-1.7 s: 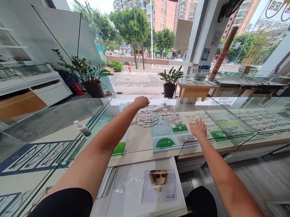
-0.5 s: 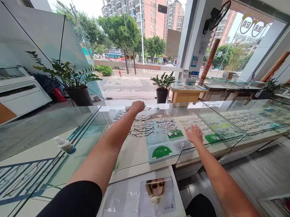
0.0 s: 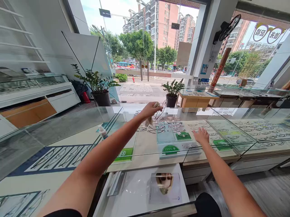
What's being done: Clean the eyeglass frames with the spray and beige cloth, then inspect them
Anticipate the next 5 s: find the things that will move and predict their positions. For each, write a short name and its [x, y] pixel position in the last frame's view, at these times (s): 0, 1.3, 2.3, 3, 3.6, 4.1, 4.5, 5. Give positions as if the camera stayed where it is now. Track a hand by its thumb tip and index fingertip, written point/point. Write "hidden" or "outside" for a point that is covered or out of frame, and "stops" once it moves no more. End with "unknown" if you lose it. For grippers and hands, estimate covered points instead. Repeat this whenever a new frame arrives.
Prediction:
thin metal eyeglasses: [161, 109] [146, 137] [148, 136] [149, 135] [151, 138] [148, 133] stops
beige cleaning cloth: [150, 118] [123, 172] [129, 163] [129, 160] [130, 159] [128, 158] [126, 159] [128, 162]
left hand: [163, 107]/[160, 110] [147, 136]/[147, 138] [149, 135]/[148, 137] [148, 136]/[149, 137] [152, 138]/[150, 141] [147, 134]/[147, 136] [147, 135]/[148, 136] [150, 137]/[148, 136]
right hand: [194, 130]/[200, 127] [146, 141]/[148, 145] [149, 138]/[150, 141] [160, 131]/[159, 133] [153, 135]/[160, 129] [161, 138]/[159, 130] [153, 140]/[152, 134] [149, 142]/[147, 136]

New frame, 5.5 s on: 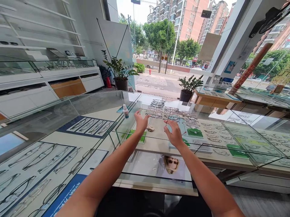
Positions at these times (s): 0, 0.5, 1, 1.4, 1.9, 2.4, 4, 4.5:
thin metal eyeglasses: [167, 121] [168, 121] [168, 121] [168, 122] [168, 128] [166, 134] [168, 135] [167, 136]
small spray bottle: [126, 112] [126, 112] [126, 113] [128, 113] [145, 126] [150, 128] hidden [124, 115]
left hand: [148, 115]/[140, 111] [135, 112]/[126, 105] [130, 114]/[127, 111] [131, 114]/[130, 113] [149, 117]/[148, 123] [153, 115]/[152, 131] unknown
right hand: [165, 126]/[163, 123] [166, 126]/[163, 123] [166, 126]/[164, 122] [166, 128]/[164, 124] [165, 132]/[163, 129] [164, 134]/[161, 133] [171, 128]/[167, 129] [170, 129]/[166, 131]

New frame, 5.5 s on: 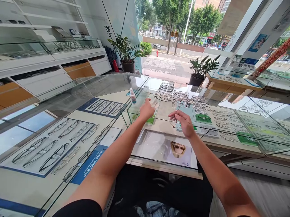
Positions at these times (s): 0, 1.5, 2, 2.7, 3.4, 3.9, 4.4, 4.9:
thin metal eyeglasses: [174, 119] [179, 113] [181, 114] [180, 115] [181, 114] [180, 113] [177, 113] [177, 110]
beige cleaning cloth: [155, 104] [175, 120] stops
left hand: [152, 109]/[150, 100] [176, 109]/[179, 115] [179, 116]/[180, 116] [180, 119]/[180, 120] [181, 118]/[182, 110] [179, 112]/[180, 115] [178, 110]/[179, 115] [181, 116]/[179, 116]
right hand: [175, 114]/[170, 118] [182, 108]/[178, 110] [181, 108]/[177, 109] [181, 108]/[177, 110] [180, 108]/[178, 109] [180, 108]/[178, 109] [178, 110]/[180, 112] [177, 110]/[180, 113]

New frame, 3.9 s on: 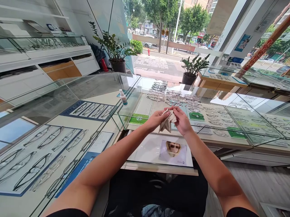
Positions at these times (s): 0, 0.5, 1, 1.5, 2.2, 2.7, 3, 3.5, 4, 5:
thin metal eyeglasses: [173, 113] [171, 113] [170, 110] [173, 114] hidden hidden hidden hidden [167, 111] [168, 114]
beige cleaning cloth: [167, 122] [165, 122] [166, 122] [167, 121] [167, 124] [170, 121] [166, 122] [168, 122] [161, 114] [165, 112]
left hand: [172, 112]/[174, 115] [171, 111]/[173, 115] [174, 117]/[172, 117] [176, 119]/[175, 114] [175, 112]/[172, 120] [178, 120]/[175, 120] [177, 115]/[172, 119] [172, 110]/[173, 117] [159, 98]/[162, 106] [168, 108]/[168, 111]
right hand: [173, 109]/[171, 110] [170, 110]/[173, 112] [170, 111]/[173, 113] [172, 110]/[173, 111] [171, 109]/[173, 113] [174, 108]/[173, 112] [172, 109]/[171, 112] [175, 107]/[174, 110] [168, 112]/[167, 117] [170, 111]/[169, 115]

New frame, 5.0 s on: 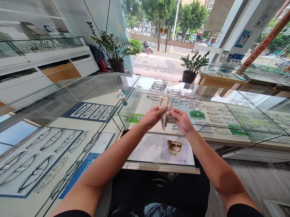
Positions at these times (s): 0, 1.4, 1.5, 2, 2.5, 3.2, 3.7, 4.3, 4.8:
thin metal eyeglasses: [169, 114] [167, 118] [167, 118] [169, 117] [166, 119] [168, 117] [167, 115] [165, 113] [172, 115]
beige cleaning cloth: [165, 112] [162, 111] [162, 111] [164, 113] [163, 112] [163, 113] [162, 112] [160, 111] [156, 111]
left hand: [168, 107]/[168, 110] [167, 105]/[168, 110] [167, 106]/[167, 111] [171, 113]/[167, 110] [171, 110]/[165, 112] [171, 113]/[168, 110] [166, 104]/[165, 110] [162, 99]/[162, 109] [152, 95]/[154, 101]
right hand: [171, 111]/[169, 115] [166, 114]/[165, 119] [165, 114]/[164, 119] [168, 112]/[168, 117] [165, 115]/[163, 120] [168, 113]/[167, 118] [168, 112]/[168, 118] [167, 113]/[166, 118] [175, 108]/[175, 113]

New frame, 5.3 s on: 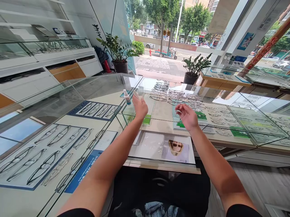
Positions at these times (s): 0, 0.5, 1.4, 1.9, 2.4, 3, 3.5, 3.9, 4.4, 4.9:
thin metal eyeglasses: [178, 112] [177, 111] [174, 110] [174, 110] [175, 110] [175, 109] [171, 103] [170, 102] [183, 64] [184, 72]
right hand: [183, 105]/[182, 110] [181, 106]/[180, 112] [176, 112]/[178, 119] [177, 112]/[178, 119] [177, 111]/[178, 118] [177, 111]/[177, 118] [179, 109]/[180, 102] [175, 108]/[180, 100] [191, 82]/[197, 62] [193, 88]/[199, 69]

